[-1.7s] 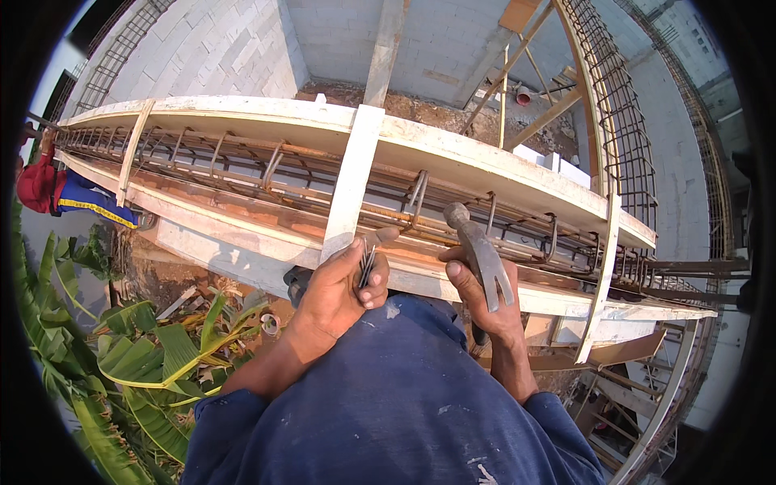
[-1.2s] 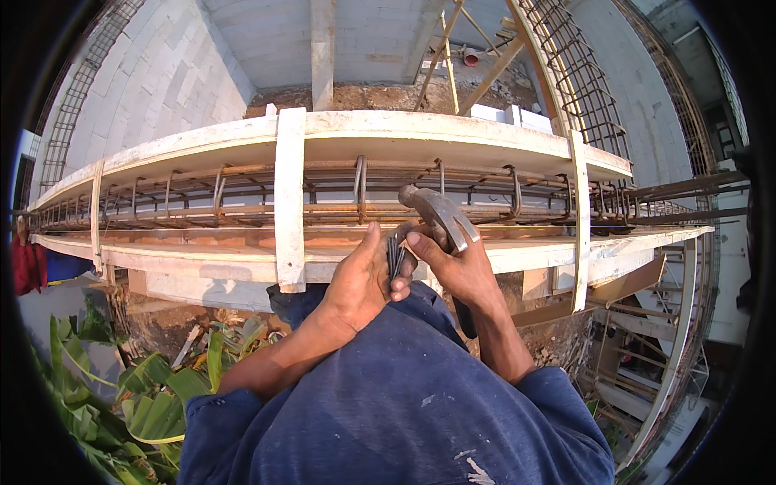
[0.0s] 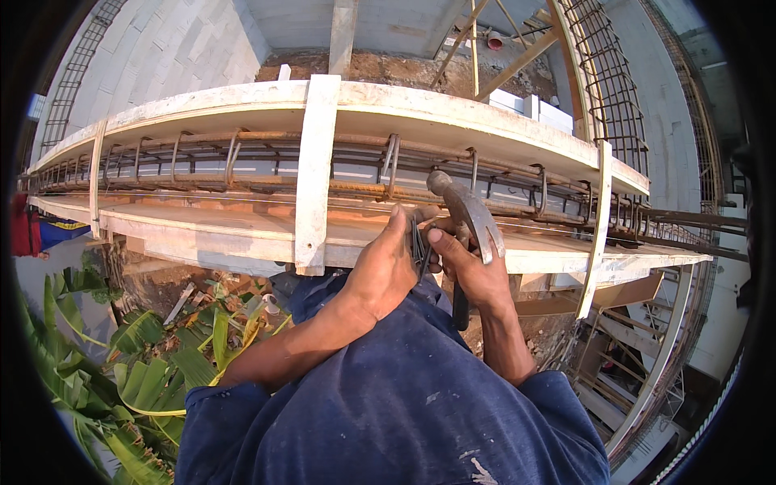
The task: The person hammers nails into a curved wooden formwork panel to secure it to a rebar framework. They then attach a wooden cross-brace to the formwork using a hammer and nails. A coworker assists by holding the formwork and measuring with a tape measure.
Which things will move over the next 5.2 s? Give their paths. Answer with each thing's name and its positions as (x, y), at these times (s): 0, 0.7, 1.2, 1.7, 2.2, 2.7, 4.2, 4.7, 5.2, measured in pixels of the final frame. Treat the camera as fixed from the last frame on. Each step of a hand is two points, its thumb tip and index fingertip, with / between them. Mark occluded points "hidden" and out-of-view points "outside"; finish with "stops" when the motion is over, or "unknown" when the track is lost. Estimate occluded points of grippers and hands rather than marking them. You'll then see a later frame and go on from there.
claw hammer with black grip: (464, 236) (431, 343) (366, 313) (582, 316) (579, 365) (580, 364) (588, 259) (613, 271) (585, 261)
bunch of steel nails: (418, 246) (374, 197) (390, 193) (461, 233) (451, 230) (524, 225) (554, 247) (593, 230) (594, 143)
single steel nail: hidden hidden hidden hidden hidden hidden hidden (611, 234) (606, 152)
left hand: (396, 205)/(441, 211) (403, 168)/(407, 186) (410, 183)/(413, 193) (474, 232)/(461, 229) (466, 230)/(452, 230) (547, 207)/(527, 217) (571, 222)/(564, 247) (610, 234)/(598, 238) (606, 156)/(599, 150)
right hand: (433, 232)/(432, 227) (414, 330)/(419, 327) (362, 310)/(364, 310) (578, 302)/(574, 302) (584, 351)/(576, 349) (584, 343)/(582, 336) (581, 252)/(579, 245) (614, 248)/(605, 248) (583, 255)/(577, 246)

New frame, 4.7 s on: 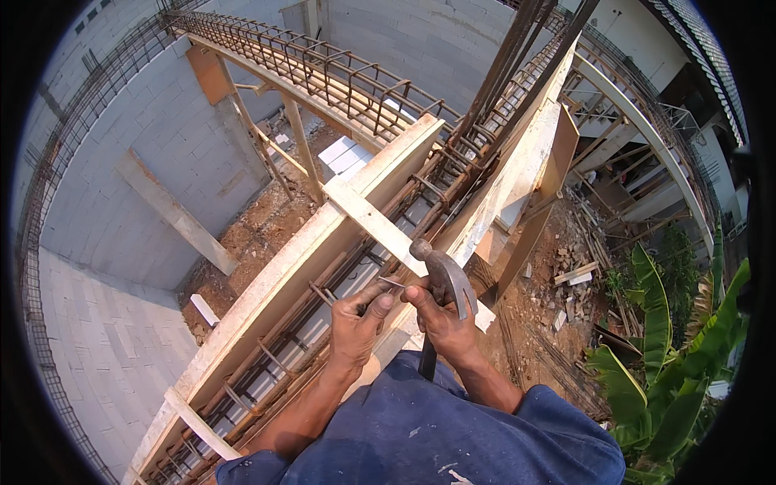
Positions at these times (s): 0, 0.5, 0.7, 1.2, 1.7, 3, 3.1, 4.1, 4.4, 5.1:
claw hammer with black grip: (439, 297) (417, 305) (412, 304) (421, 265) (396, 192) (407, 196) (403, 197) (431, 148) (419, 128) (504, 159)
bunch of steel nails: (366, 308) (326, 194) (326, 194) (328, 195) (335, 197) hidden hidden hidden hidden hidden
single steel nail: (390, 281) (341, 184) (342, 184) (343, 183) (345, 184) stops
left hand: (381, 293)/(394, 288) (345, 188)/(340, 186) (347, 189)/(341, 186) (346, 188)/(338, 187) (349, 191)/(343, 188) (379, 221)/(392, 245) (377, 217)/(391, 241) stops
right hand: (407, 287)/(409, 287) (400, 315)/(403, 296) (396, 315)/(399, 293) (410, 276)/(407, 259) (395, 209)/(396, 188) (414, 219)/(412, 224) (408, 221)/(409, 234) (422, 199)/(419, 208) (433, 192)/(415, 191) (461, 213)/(444, 211)

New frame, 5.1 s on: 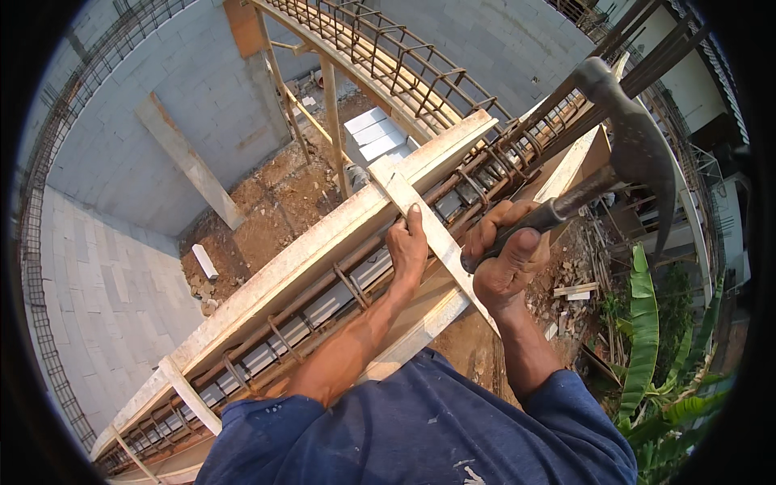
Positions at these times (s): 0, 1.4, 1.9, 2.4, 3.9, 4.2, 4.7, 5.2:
claw hammer with black grip: (582, 194) (423, 269) (468, 278) (487, 298) (509, 326) (535, 309) (528, 304) (490, 306)
bunch of steel nails: hidden (406, 302) (380, 307) (415, 300) (462, 272) (463, 274) (459, 267) (388, 292)
single steel nail: hidden hidden (404, 308) (441, 303) (479, 271) (480, 271) (477, 265) (404, 275)
left hand: (413, 204)/(419, 232) (402, 278)/(418, 289) (372, 275)/(395, 298) (443, 297)/(440, 293) (480, 276)/(476, 270) (478, 279)/(476, 272) (476, 272)/(475, 267) (407, 287)/(406, 280)
right hand: (531, 240)/(508, 229) (404, 309)/(408, 295) (421, 311)/(426, 314) (456, 315)/(448, 323) (502, 347)/(493, 342) (527, 342)/(521, 329) (524, 333)/(518, 328) (469, 332)/(472, 335)

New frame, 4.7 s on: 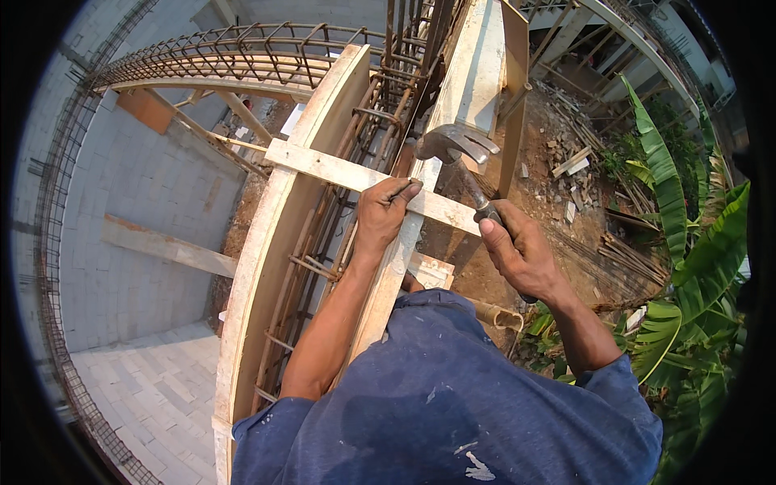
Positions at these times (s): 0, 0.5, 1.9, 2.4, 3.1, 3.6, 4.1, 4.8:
claw hammer with black grip: (474, 192) (432, 214) (340, 338) (329, 344) (189, 433) (206, 431) (209, 434) hidden
bunch of steel nails: (398, 194) (333, 254) hidden (224, 435) (226, 424) (225, 424) hidden hidden
single steel nail: (415, 182) (334, 231) hidden hidden hidden hidden hidden hidden
left hand: (416, 189)/(415, 186) (339, 239)/(344, 234) (232, 432)/(239, 433) (214, 425)/(218, 420) (220, 421)/(220, 419) (221, 421)/(220, 418) (225, 427)/(227, 428) (229, 427)/(229, 428)
right hand: (483, 224)/(482, 222) (428, 251)/(439, 252) (361, 357)/(371, 335) (344, 362)/(352, 339) (206, 437)/(208, 417) (211, 431)/(215, 410) (214, 438)/(216, 416) (123, 455)/(142, 445)

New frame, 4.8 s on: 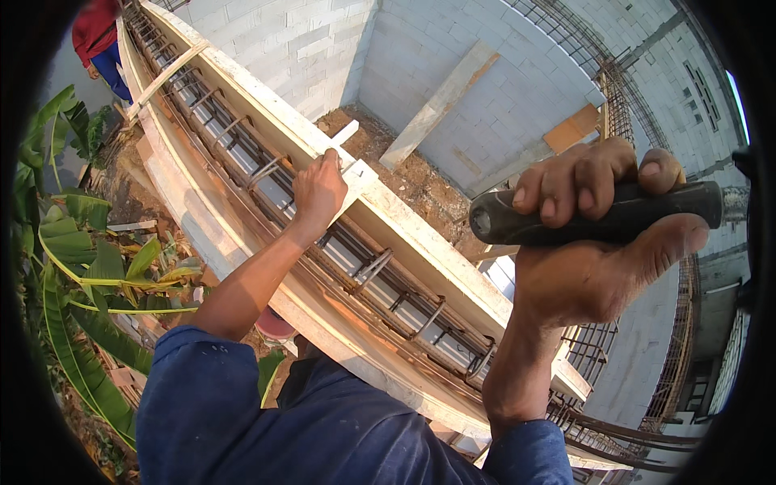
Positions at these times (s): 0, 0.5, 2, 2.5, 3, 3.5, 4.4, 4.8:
claw hammer with black grip: (691, 206) (388, 192) (422, 335) (428, 329) (439, 355) (425, 361) (324, 249) (310, 211)
bunch of steel nails: hidden hidden (358, 335) (371, 345) (319, 278) hidden hidden (186, 49)
left hand: (336, 166)/(332, 163) (332, 159)/(327, 159) (365, 335)/(358, 333) (387, 355)/(388, 330) (324, 275)/(338, 269) (180, 56)/(178, 60) (189, 60)/(189, 65) (192, 44)/(191, 46)
right hand: (626, 237)/(551, 194) (415, 219)/(417, 236) (386, 351)/(400, 351) (393, 352)/(406, 352) (405, 351)/(406, 348) (386, 345)/(398, 348) (289, 247)/(298, 263) (280, 214)/(287, 230)

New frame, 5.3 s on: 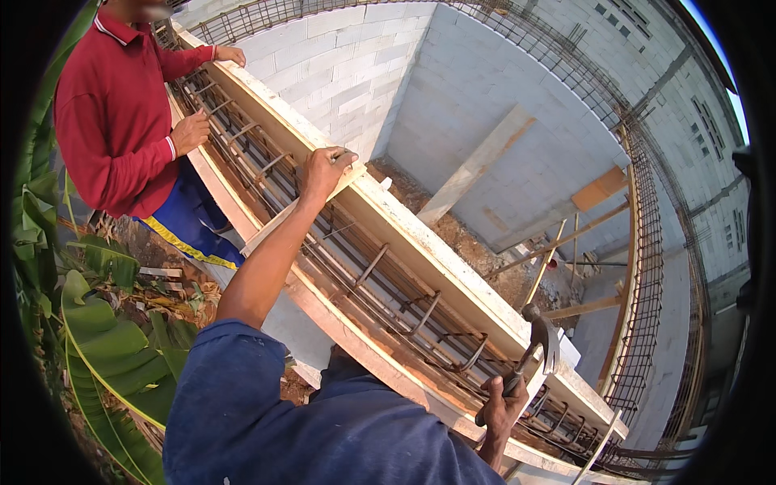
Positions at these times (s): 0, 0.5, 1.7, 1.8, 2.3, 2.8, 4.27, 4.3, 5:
claw hammer with black grip: (524, 361) (445, 203) (373, 178) (374, 162) (383, 162) (419, 152) (492, 406) (496, 407) (557, 422)
bunch of steel nails: (336, 158) (343, 159) (325, 155) (323, 154) (323, 155) (322, 153) (413, 357) (421, 354) hidden
left hand: (354, 155)/(346, 157) (362, 157)/(352, 155) (327, 148)/(332, 152) (326, 145)/(331, 149) (327, 146)/(329, 148) (325, 150)/(329, 151) (412, 336)/(425, 343) (422, 339)/(434, 341) (466, 484)/(469, 482)
right hand: (497, 374)/(496, 381) (441, 242)/(440, 249) (379, 196)/(393, 208) (379, 174)/(391, 193) (390, 173)/(398, 193) (412, 182)/(419, 202) (481, 427)/(477, 432) (487, 429)/(482, 432) (547, 434)/(544, 438)

